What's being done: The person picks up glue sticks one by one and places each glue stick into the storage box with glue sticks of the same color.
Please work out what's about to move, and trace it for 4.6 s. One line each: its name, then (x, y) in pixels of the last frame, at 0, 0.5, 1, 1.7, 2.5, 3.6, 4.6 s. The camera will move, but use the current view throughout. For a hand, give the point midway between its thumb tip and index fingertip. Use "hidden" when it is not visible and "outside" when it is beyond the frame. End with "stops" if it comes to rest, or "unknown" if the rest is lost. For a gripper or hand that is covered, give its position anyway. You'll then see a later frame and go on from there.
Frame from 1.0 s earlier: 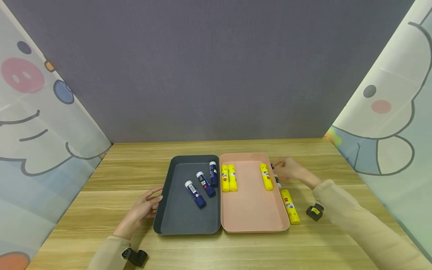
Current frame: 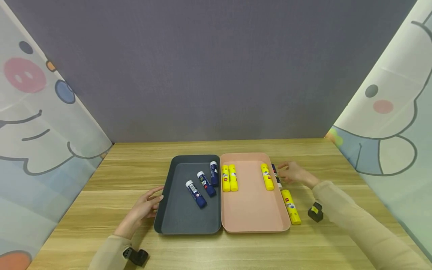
large blue glue stick: (277, 176) (277, 176) (278, 176) (278, 176) (281, 172) (266, 166) (239, 168)
right hand: (280, 173) (277, 174) (278, 175) (278, 175) (282, 171) (265, 163) (237, 165)

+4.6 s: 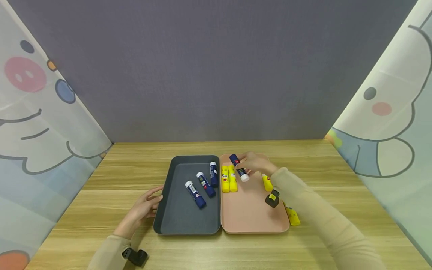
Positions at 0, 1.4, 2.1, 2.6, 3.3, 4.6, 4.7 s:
large blue glue stick: (239, 168) (206, 183) (197, 199) (195, 209) (195, 212) (190, 229) (190, 229)
right hand: (236, 166) (200, 183) (191, 203) (191, 214) (191, 218) (199, 207) (203, 206)

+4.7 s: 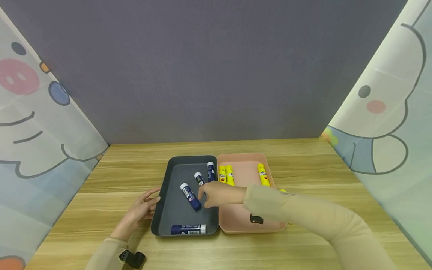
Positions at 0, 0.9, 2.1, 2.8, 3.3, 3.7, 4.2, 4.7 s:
blue glue stick with white end: (190, 197) (169, 211) stops
large yellow glue stick: (282, 191) (282, 191) (282, 191) (282, 191) (282, 191) (288, 206) stops
right hand: (201, 207) (236, 197) (278, 190) (290, 197) (290, 199) (289, 202) stops

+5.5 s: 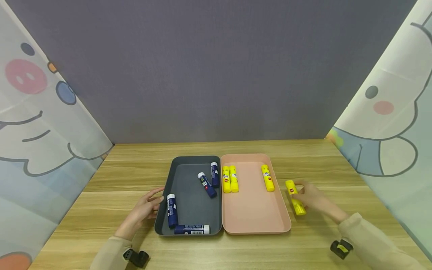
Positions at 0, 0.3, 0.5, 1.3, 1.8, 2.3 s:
large yellow glue stick: (296, 198) (293, 193) (288, 190) (269, 187) (261, 191) (260, 192)
right hand: (297, 193) (294, 189) (289, 186) (267, 183) (260, 188) (258, 189)

